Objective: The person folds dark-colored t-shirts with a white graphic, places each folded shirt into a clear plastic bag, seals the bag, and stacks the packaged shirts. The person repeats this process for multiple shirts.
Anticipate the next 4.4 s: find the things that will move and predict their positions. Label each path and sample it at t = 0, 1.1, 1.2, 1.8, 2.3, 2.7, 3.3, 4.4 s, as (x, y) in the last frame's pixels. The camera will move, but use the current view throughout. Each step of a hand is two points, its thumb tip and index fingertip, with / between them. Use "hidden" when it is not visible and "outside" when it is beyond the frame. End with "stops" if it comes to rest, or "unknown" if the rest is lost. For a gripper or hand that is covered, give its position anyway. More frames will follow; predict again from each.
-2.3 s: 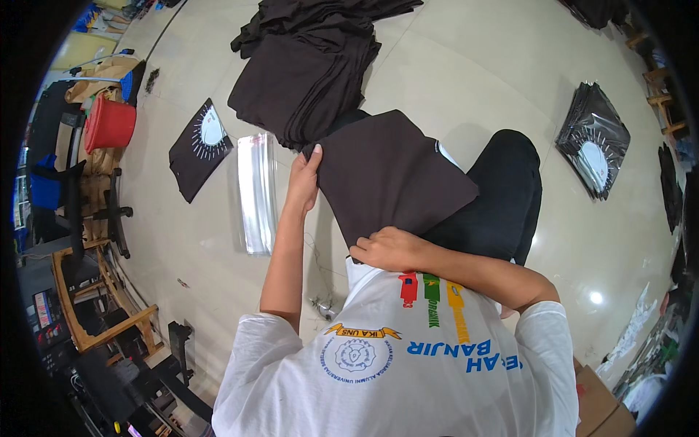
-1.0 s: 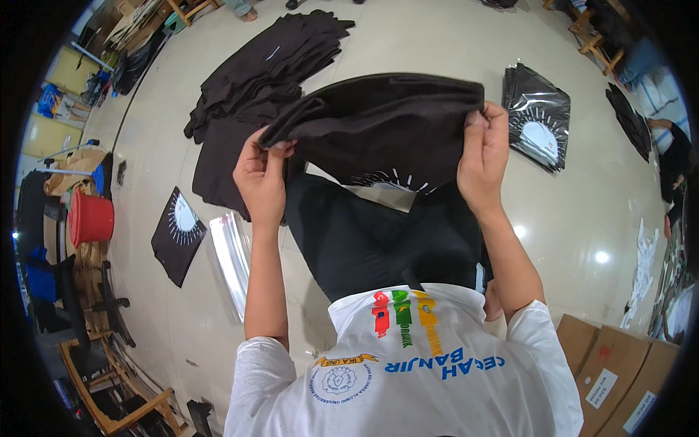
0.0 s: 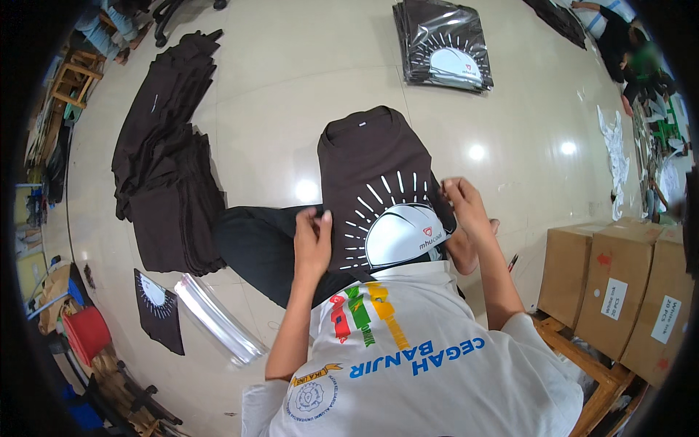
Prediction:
left hand: (329, 214)/(314, 212) (312, 245)/(317, 252) (316, 249)/(320, 256) (331, 244)/(326, 257) (316, 147)/(317, 155) (291, 118)/(296, 121) unknown
right hand: (447, 182)/(440, 185) (453, 196)/(456, 184) (450, 206)/(457, 193) (438, 221)/(443, 227) (410, 116)/(411, 122) (419, 89)/(423, 93) unknown

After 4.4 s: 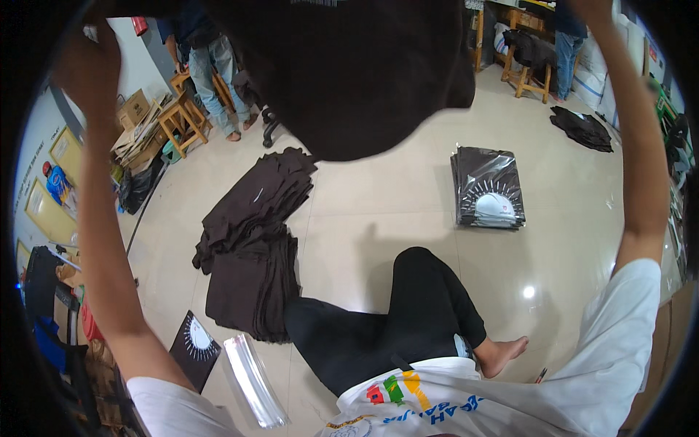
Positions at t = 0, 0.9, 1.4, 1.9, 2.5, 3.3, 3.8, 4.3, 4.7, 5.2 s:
dark t-shirt with white helmet graphic: (349, 66) (331, 113) (338, 126) (346, 175) (301, 174) (258, 184) (326, 185) (331, 202) (382, 325) (382, 330)
left hand: (128, 41)/(126, 40) (161, 45)/(169, 40) (156, 52)/(168, 50) outside/(327, 16) outside (84, 85)/(92, 78) (128, 151)/(140, 147) (159, 212)/(170, 220) (271, 379)/(273, 392) (278, 390)/(278, 399)
right hand: outside outside outside outside/(316, 8) (418, 239)/(389, 234) (443, 203)/(443, 201) (503, 88)/(491, 83) (480, 117)/(483, 126) (489, 280)/(494, 284) (500, 282)/(504, 284)

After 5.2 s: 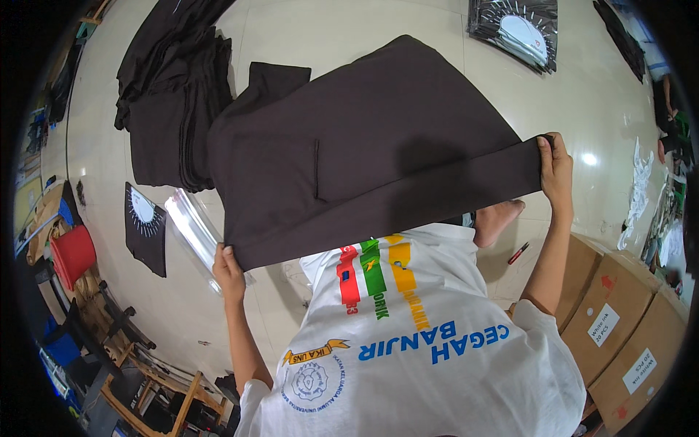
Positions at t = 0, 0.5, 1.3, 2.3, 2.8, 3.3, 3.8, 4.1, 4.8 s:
dark t-shirt with white helmet graphic: (366, 153) (382, 145) (352, 145) (351, 131) (368, 160) (357, 158) (369, 154) (382, 152) (390, 156)
left hand: (231, 243)/(234, 254) (331, 203)/(330, 196) (266, 155)/(250, 133) (213, 80)/(215, 83) (213, 207)/(210, 201) (204, 157)/(203, 151) (198, 160)/(193, 159) (264, 154)/(253, 129) (419, 67)/(409, 64)
right hand: (538, 137)/(538, 140) (538, 137)/(537, 145) (500, 103)/(500, 99) (444, 41)/(450, 36) (484, 121)/(484, 109) (453, 69)/(447, 64) (449, 65)/(443, 65) (467, 95)/(462, 81) (493, 176)/(476, 186)

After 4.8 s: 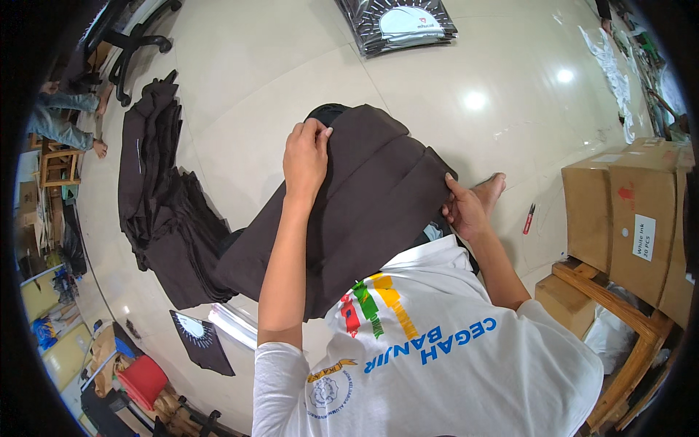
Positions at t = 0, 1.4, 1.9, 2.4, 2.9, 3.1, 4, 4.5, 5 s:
dark t-shirt with white helmet graphic: (347, 213) (260, 178) (276, 254) (277, 250) (264, 260) (229, 257) (373, 187) (364, 192) (367, 192)
left hand: (326, 129)/(319, 131) (141, 128)/(146, 102) (221, 294)/(231, 272) (228, 280)/(232, 270) (222, 281)/(222, 274) (198, 286)/(191, 271) (285, 159)/(279, 163) (327, 249)/(327, 259) (312, 254)/(319, 263)
right hand: (451, 174)/(441, 191) (294, 55)/(303, 45) (327, 302)/(323, 301) (334, 299)/(327, 300) (318, 293)/(302, 295) (275, 222)/(256, 218) (397, 98)/(401, 88) (442, 181)/(440, 195) (444, 168)/(449, 183)

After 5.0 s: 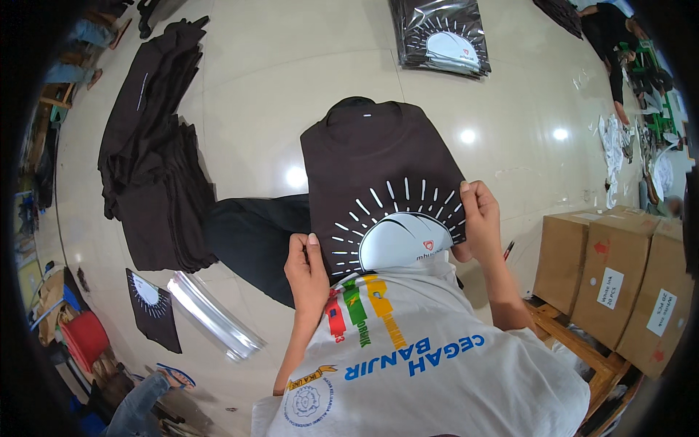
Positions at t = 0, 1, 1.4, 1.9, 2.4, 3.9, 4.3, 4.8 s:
dark t-shirt with white helmet graphic: (384, 188) (377, 189) (376, 193) (372, 190) (376, 193) (377, 188) (387, 136) (342, 253)
left hand: (312, 237)/(316, 249) (328, 241)/(320, 247) (309, 147)/(299, 155) (299, 124)/(307, 128) (309, 146)/(307, 156) (303, 154)/(322, 143) (358, 141)/(340, 101) (329, 212)/(250, 120)
right hand: (459, 186)/(459, 200) (448, 223)/(446, 221) (433, 134)/(428, 147) (432, 113)/(430, 121) (429, 132)/(430, 131) (434, 140)/(419, 133) (419, 137)/(428, 95) (353, 179)/(329, 121)

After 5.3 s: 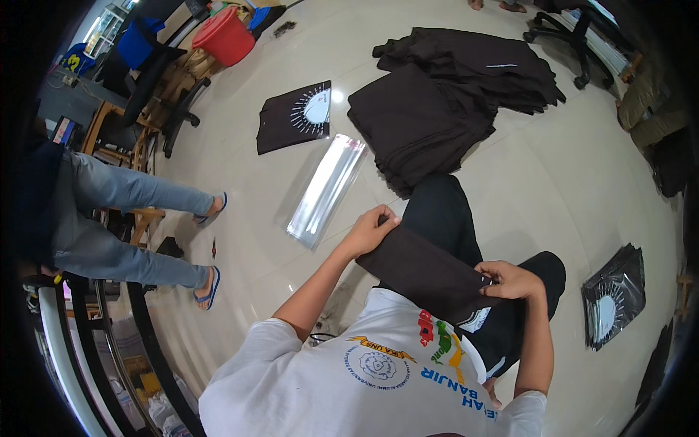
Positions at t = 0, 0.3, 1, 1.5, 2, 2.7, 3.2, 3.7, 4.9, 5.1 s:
dark t-shirt with white helmet graphic: (424, 273) (422, 272) (426, 276) (424, 238) (552, 279) (559, 282) (561, 289) (568, 292) (475, 258) (480, 259)
clear plastic bag: hidden hidden hidden hidden (326, 191) (316, 186) (315, 179) (314, 180) (412, 235) (413, 236)
left hand: (400, 217)/(396, 220) (385, 226)/(383, 228) (387, 221)/(390, 214) (337, 169)/(336, 161) (288, 212)/(278, 223) (271, 206)/(273, 213) (269, 195)/(265, 191) (272, 166)/(274, 167) (363, 217)/(370, 219) (367, 221)/(370, 216)
right hand: (480, 298)/(475, 281) (471, 275)/(481, 251) (424, 258)/(429, 223) (432, 236)/(423, 214) (564, 301)/(580, 263) (569, 305)/(583, 272) (570, 311)/(586, 275) (579, 318)/(595, 283) (490, 243)/(485, 216) (497, 245)/(493, 218)

